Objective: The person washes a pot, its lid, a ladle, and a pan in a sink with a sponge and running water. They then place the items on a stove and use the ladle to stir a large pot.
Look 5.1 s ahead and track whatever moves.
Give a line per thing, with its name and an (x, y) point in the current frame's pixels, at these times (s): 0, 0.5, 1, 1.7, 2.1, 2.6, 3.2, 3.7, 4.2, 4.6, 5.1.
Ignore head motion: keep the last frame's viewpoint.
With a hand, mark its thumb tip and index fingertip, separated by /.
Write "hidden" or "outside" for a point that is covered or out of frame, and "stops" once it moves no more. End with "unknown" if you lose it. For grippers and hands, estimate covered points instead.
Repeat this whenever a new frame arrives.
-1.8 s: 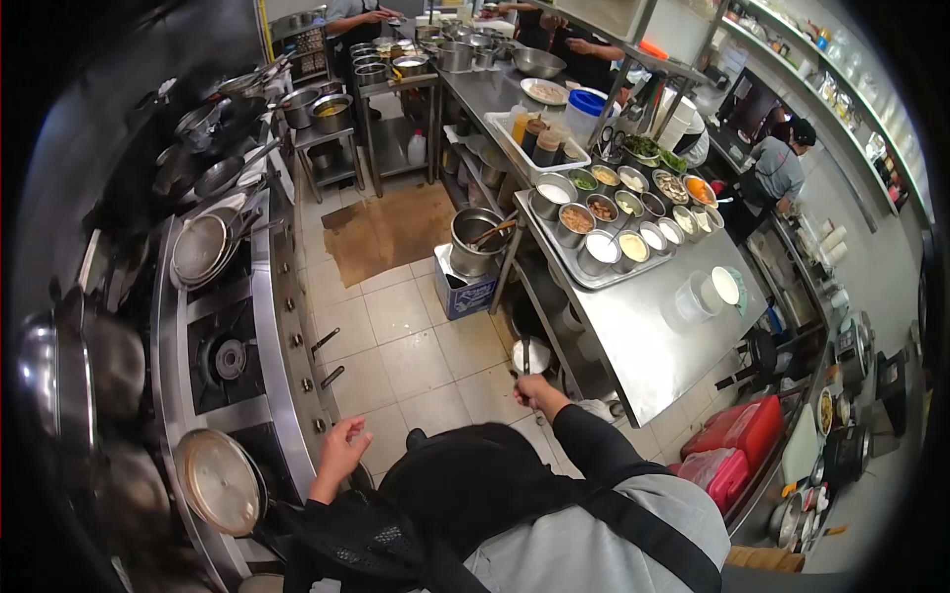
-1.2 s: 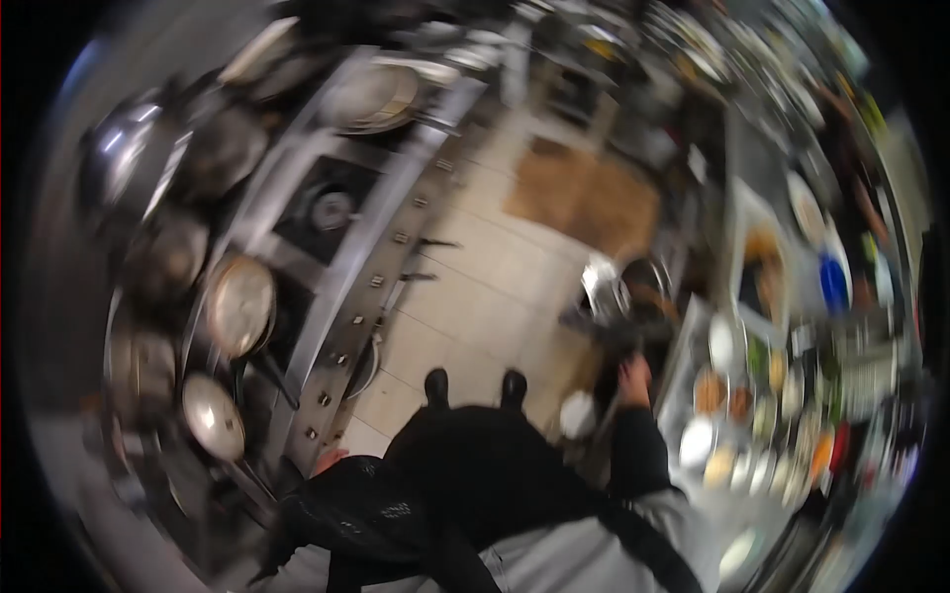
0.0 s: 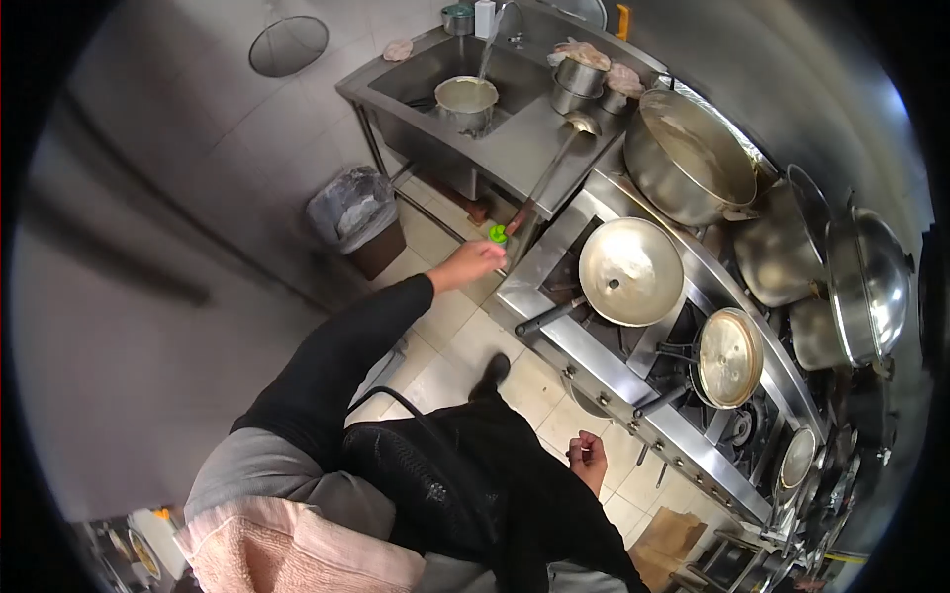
metal pressure cooker pot with black handle: (466, 102) (466, 102) (466, 102) (466, 102) (466, 102) (473, 89) (479, 79) (474, 98) (463, 102) (473, 84) (460, 99)
curved chrome faucet spout: (508, 9) hidden hidden (511, 5) (519, 34) stops
left hand: (502, 259)/(501, 256) (509, 173)/(513, 165) (492, 114)/(504, 107) outside (457, 82)/(457, 83) (454, 102)/(448, 100) (462, 70)/(454, 65) (465, 68)/(464, 68) (427, 96)/(426, 93) (423, 76)/(421, 74) (424, 104)/(419, 101)
right hand: (577, 435)/(580, 432) (558, 239)/(571, 235) (531, 199)/(552, 187) (480, 73)/(485, 71) (468, 98)/(473, 100) (472, 97)/(477, 100) (482, 101)/(486, 103) (484, 104)/(488, 106) (487, 103)/(491, 104) (492, 80)/(494, 82) outside/(456, 1)

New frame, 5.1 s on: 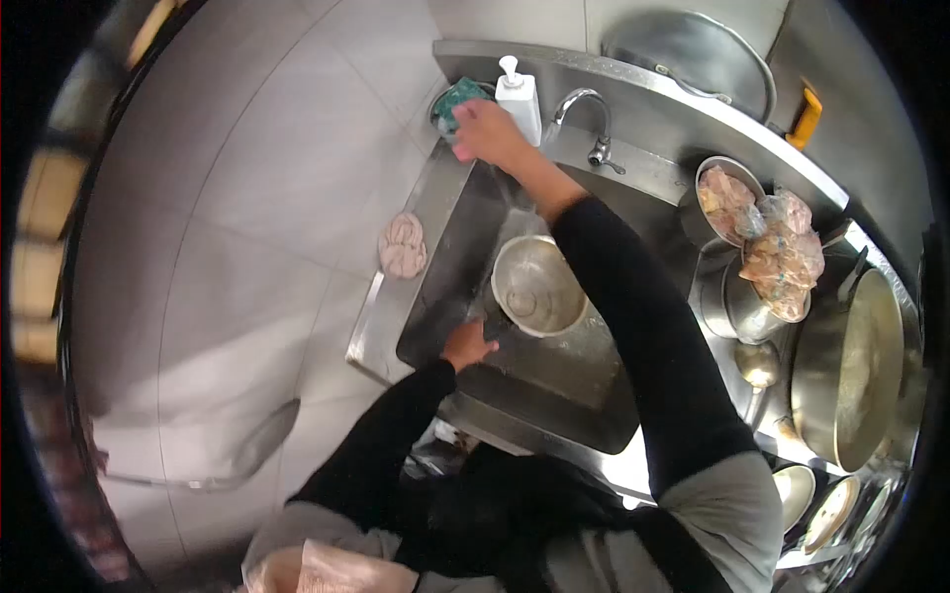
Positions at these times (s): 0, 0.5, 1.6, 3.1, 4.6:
metal pressure cooker pot with black handle: (539, 285) (494, 297) (546, 297) (542, 302) (540, 305)
green scouring sponge: (462, 101) hidden (531, 265) (570, 324) (577, 276)
left hand: (496, 341)/(481, 320) (495, 340)/(490, 347) (503, 332)/(480, 350) (495, 326)/(476, 331) (494, 330)/(472, 335)
right hand: (453, 125)/(459, 121) (452, 105)/(456, 104) (510, 271)/(517, 265) (563, 317)/(566, 306) (580, 274)/(581, 271)

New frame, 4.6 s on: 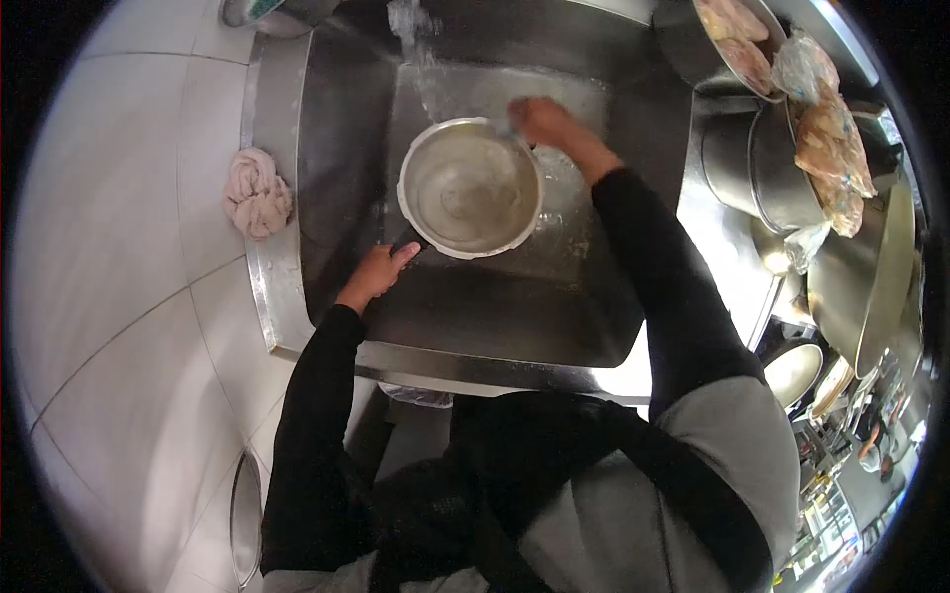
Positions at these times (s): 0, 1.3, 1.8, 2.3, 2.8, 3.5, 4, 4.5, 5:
metal pressure cooker pot with black handle: (471, 188) (470, 200) (473, 168) (479, 191) (482, 210) (493, 194) (482, 194) (504, 195) (493, 196)
green scouring sponge: (509, 127) (547, 132) (536, 126) (410, 283) (447, 247) (493, 205) (524, 216) (457, 178) (478, 213)
left hand: (419, 241)/(396, 249) (415, 258)/(397, 274) (462, 252)/(437, 258) (500, 249)/(472, 269) (448, 338)/(436, 326) (441, 343)/(429, 333) (411, 316)/(408, 302) (441, 326)/(433, 316) (432, 283)/(422, 283)
right hand: (515, 129)/(515, 123) (547, 126)/(546, 130) (525, 149)/(528, 127) (442, 258)/(429, 258) (555, 181)/(536, 184) (489, 185)/(478, 169) (513, 197)/(510, 178) (458, 186)/(465, 175) (476, 207)/(476, 200)

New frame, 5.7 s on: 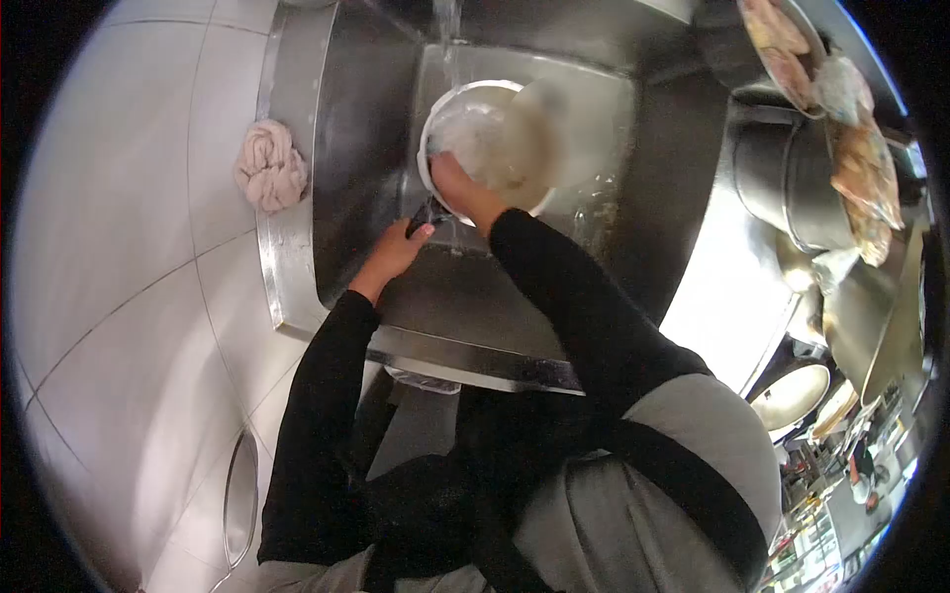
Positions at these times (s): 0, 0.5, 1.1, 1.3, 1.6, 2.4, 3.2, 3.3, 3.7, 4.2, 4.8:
metal pressure cooker pot with black handle: (487, 153) (474, 150) (474, 153) (474, 153) (474, 153) (474, 153) (480, 137) (497, 121) (497, 111) (478, 126) (489, 148)
green scouring sponge: (433, 148) outside outside outside hidden hidden hidden hidden hidden hidden hidden
left hand: (431, 220)/(410, 217) (417, 167)/(404, 160) outside outside outside (483, 159)/(482, 130) (445, 222)/(418, 191) (450, 194)/(432, 161) (444, 165)/(430, 171) (451, 250)/(456, 244) (471, 259)/(458, 261)
right hand: (431, 161)/(429, 160) (466, 65)/(479, 56) unknown

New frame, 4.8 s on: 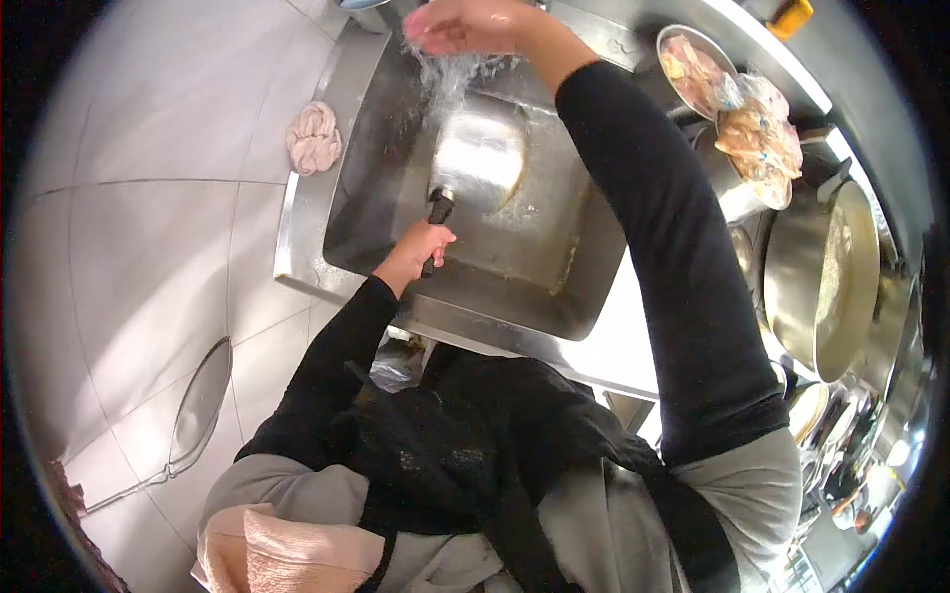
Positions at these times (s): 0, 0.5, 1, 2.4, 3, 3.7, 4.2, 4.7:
metal pressure cooker pot with black handle: (478, 156) (464, 141) (491, 141) (530, 252) (640, 311) (654, 328) stops
metal pressure cooker lid with black handle: (806, 411) (806, 411) (806, 411) (806, 411) (799, 428) (798, 424) (885, 416) (457, 377)
left hand: (454, 230)/(444, 231) (397, 238)/(386, 219) (392, 229)/(384, 209) (506, 352)/(501, 353) (558, 423)/(552, 410) (546, 435)/(545, 407) (558, 465)/(558, 462) (470, 437)/(505, 428)
right hand: (410, 23)/(405, 46) (474, 75)/(478, 77) (428, 112)/(430, 109) (759, 439)/(751, 439) (777, 443)/(774, 448) (759, 439)/(758, 441) (771, 539)/(784, 521) (453, 491)/(464, 480)

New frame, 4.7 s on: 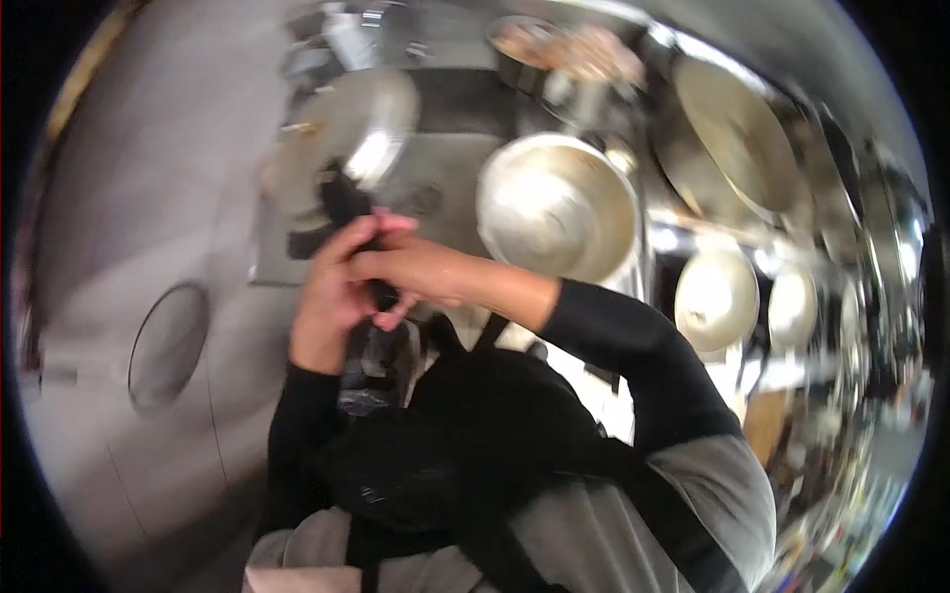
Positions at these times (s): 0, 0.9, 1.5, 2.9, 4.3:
metal pressure cooker pot with black handle: (557, 209) (576, 213) (579, 195) stops
metal pressure cooker lid with black handle: (344, 145) (311, 134) (313, 156) (348, 127) (345, 122)
gray-blue scrubbing pad: (306, 58) (306, 58) hidden (326, 141) hidden
left hand: (364, 211)/(397, 220) (330, 228)/(316, 225) (332, 245)/(317, 234) (339, 189)/(329, 181) (350, 196)/(340, 193)
right hand: (355, 265)/(374, 283) (554, 283)/(578, 267) (296, 59)/(299, 59) (326, 134)/(320, 126) (382, 128)/(390, 126)

